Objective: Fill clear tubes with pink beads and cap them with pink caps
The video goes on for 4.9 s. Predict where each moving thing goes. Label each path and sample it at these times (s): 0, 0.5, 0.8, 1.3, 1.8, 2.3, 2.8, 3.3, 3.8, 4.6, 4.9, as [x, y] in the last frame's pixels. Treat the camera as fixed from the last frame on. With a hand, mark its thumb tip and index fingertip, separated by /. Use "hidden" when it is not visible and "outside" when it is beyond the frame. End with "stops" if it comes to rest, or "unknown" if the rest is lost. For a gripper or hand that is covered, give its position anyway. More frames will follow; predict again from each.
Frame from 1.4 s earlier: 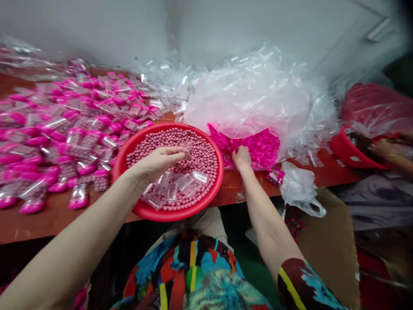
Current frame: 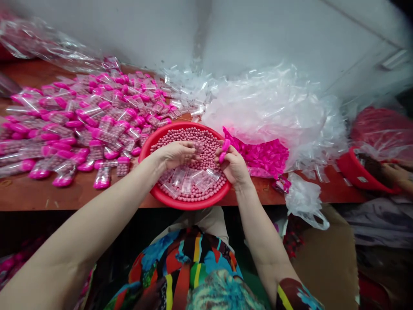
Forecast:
clear plastic bead tube: [196, 151] [195, 163] [193, 169] [192, 171] [193, 173] [189, 168] [190, 169] [188, 171] [195, 175] [191, 171] [189, 170]
pink plastic cap: [224, 152] [208, 149] [195, 157] [197, 161] [198, 165] [193, 158] [192, 159] [190, 162] [202, 171] [195, 164] [191, 161]
left hand: [199, 153]/[200, 148] [196, 161]/[198, 156] [192, 165]/[197, 162] [192, 166]/[198, 164] [193, 166]/[196, 168] [194, 163]/[195, 163] [194, 163]/[195, 160] [194, 164]/[196, 165] [203, 173]/[204, 174] [196, 164]/[197, 167] [196, 164]/[197, 165]
right hand: [221, 157]/[220, 144] [211, 151]/[210, 144] [199, 158]/[197, 155] [200, 161]/[198, 160] [201, 165]/[197, 164] [193, 161]/[191, 157] [197, 161]/[193, 159] [196, 165]/[191, 165] [213, 144]/[191, 141] [204, 142]/[193, 134] [188, 177]/[190, 154]

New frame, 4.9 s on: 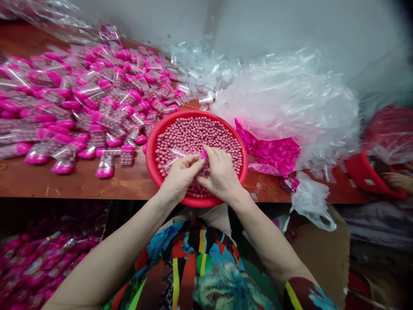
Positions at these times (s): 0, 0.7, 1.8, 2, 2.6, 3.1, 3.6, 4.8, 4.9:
clear plastic bead tube: hidden hidden [202, 134] [206, 135] [222, 137] [209, 158] [210, 162] [208, 162] [206, 162]
pink plastic cap: hidden hidden hidden hidden [248, 137] [244, 144] [209, 145] [208, 147] [205, 147]
left hand: [211, 160]/[211, 160] [178, 148]/[179, 144] [199, 141]/[199, 142] [204, 148]/[206, 150] [229, 143]/[226, 137] [205, 143]/[218, 151] [217, 159]/[218, 156] [216, 156]/[214, 158] [215, 156]/[213, 158]
right hand: [199, 172]/[202, 146] [193, 152]/[187, 149] [260, 143]/[254, 145] [277, 153]/[272, 152] [245, 137]/[245, 137] [242, 149]/[248, 144] [221, 150]/[216, 146] [217, 154]/[209, 152] [216, 154]/[208, 152]

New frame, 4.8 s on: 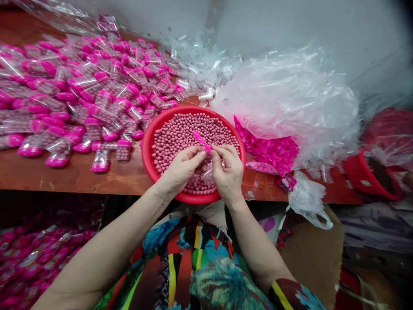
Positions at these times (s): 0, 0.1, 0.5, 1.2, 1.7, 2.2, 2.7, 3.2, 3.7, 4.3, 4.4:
clear plastic bead tube: [204, 159] [202, 159] [200, 160] [207, 155] [205, 154] [212, 162] [211, 164] [206, 162] [209, 167] hidden hidden
pink plastic cap: [204, 144] [201, 143] [202, 145] [208, 144] [209, 143] [216, 151] [214, 154] [208, 151] [211, 156] hidden hidden
left hand: [212, 153]/[210, 155] [211, 153]/[209, 155] [206, 151]/[205, 154] [211, 151]/[210, 147] [210, 150]/[213, 152] [216, 157]/[219, 163] [214, 158]/[212, 169] [212, 157]/[213, 163] [212, 159]/[212, 166] [138, 102]/[134, 90] unknown
right hand: [213, 151]/[205, 149] [212, 151]/[204, 149] [213, 154]/[203, 145] [198, 159]/[206, 137] [229, 142]/[218, 137] [215, 153]/[210, 155] [216, 155]/[207, 152] [197, 164]/[205, 150] [198, 169]/[206, 155] [210, 144]/[208, 138] [201, 153]/[200, 150]

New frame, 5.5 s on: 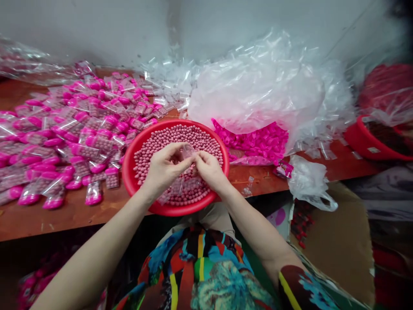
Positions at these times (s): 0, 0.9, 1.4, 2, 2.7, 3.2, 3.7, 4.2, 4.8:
clear plastic bead tube: [187, 153] [201, 145] [180, 160] [185, 172] [183, 174] [176, 176] [173, 176] [179, 176] [182, 179]
pink plastic cap: hidden hidden hidden [183, 157] [178, 160] [170, 162] [175, 163] [178, 166] [183, 169]
left hand: [192, 156]/[190, 146] [206, 151]/[203, 150] [185, 163]/[180, 154] [183, 172]/[185, 165] [184, 170]/[183, 167] [177, 170]/[178, 165] [175, 168]/[177, 169] [184, 169]/[186, 170] [182, 169]/[188, 173]
right hand: [191, 152]/[191, 160] [226, 140]/[227, 138] [239, 150]/[237, 143] [191, 163]/[188, 160] [186, 165]/[183, 162] [182, 167]/[175, 164] [170, 186]/[172, 154] [178, 178]/[174, 157] [175, 185]/[179, 163]

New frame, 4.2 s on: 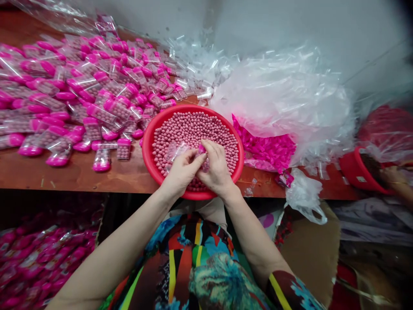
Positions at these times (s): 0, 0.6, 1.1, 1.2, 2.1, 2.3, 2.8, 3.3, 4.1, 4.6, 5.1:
clear plastic bead tube: hidden hidden hidden [183, 153] hidden hidden [217, 144] [199, 156] [204, 156] [202, 158] [201, 158]
pink plastic cap: hidden hidden hidden hidden hidden hidden [243, 142] [228, 134] [200, 139] [200, 145] [200, 142]
left hand: [209, 154]/[209, 156] [206, 154]/[210, 160] [138, 111]/[135, 98] [141, 124]/[144, 113] [203, 138]/[203, 141] [208, 146]/[209, 146] [224, 142]/[221, 145] [193, 140]/[208, 149] [203, 154]/[201, 153] [205, 154]/[202, 157] [205, 154]/[205, 152]
right hand: [198, 162]/[202, 141] [191, 169]/[200, 148] [193, 147]/[189, 140] [181, 155]/[177, 146] [210, 150]/[207, 152] [252, 142]/[247, 140] [241, 142]/[242, 141] [231, 143]/[233, 140] [211, 144]/[208, 142] [211, 150]/[206, 150] [206, 149]/[205, 148]

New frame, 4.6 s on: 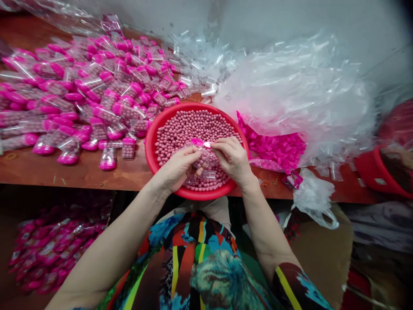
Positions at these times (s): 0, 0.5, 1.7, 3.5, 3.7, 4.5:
clear plastic bead tube: [204, 158] [203, 158] [205, 163] [178, 136] hidden hidden
pink plastic cap: [203, 144] [203, 141] [210, 153] [181, 121] hidden hidden
left hand: [207, 153]/[204, 157] [207, 154]/[207, 151] [213, 158]/[210, 163] [179, 125]/[183, 130] [171, 131]/[168, 120] [199, 142]/[199, 143]
right hand: [213, 150]/[209, 149] [208, 148]/[207, 147] [214, 132]/[202, 131] [197, 156]/[201, 131] [193, 149]/[189, 138] [227, 142]/[227, 133]

